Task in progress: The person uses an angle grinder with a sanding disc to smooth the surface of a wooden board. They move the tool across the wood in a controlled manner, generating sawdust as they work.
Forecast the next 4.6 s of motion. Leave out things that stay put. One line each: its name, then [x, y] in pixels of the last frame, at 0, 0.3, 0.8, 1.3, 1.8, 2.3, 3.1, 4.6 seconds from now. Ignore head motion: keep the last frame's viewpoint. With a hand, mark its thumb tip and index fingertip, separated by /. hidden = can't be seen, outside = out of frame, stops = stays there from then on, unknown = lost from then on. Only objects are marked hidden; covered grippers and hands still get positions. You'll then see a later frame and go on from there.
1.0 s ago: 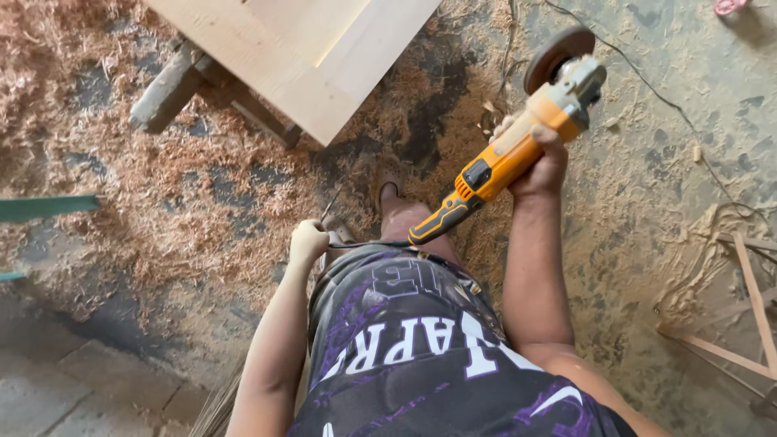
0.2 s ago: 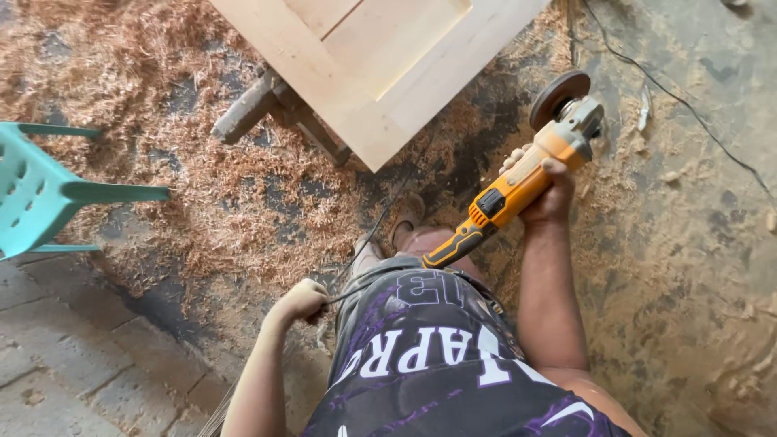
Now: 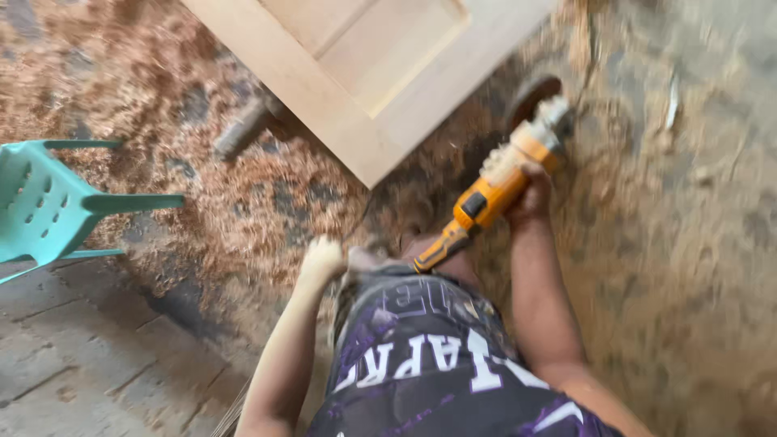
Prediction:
orange angle grinder with sanding disc: [498, 185] [461, 183] [404, 207] [370, 229] [369, 224] [388, 204] [372, 222] [386, 210]
black power cord: [354, 228] [348, 226] [338, 222] [327, 219] [288, 284] [313, 278] [291, 296] [307, 281]
left hand: [352, 253]/[339, 253] [438, 219]/[441, 221] [401, 225]/[403, 228] [376, 237]/[370, 246] [379, 232]/[375, 235] [403, 205]/[398, 208] [382, 224]/[376, 230] [400, 208]/[392, 217]
right hand: [525, 164]/[504, 144] [483, 162]/[466, 149] [431, 187]/[413, 177] [387, 208]/[393, 205] [382, 203]/[382, 201] [402, 179]/[399, 180] [383, 196]/[379, 197] [397, 185]/[392, 187]

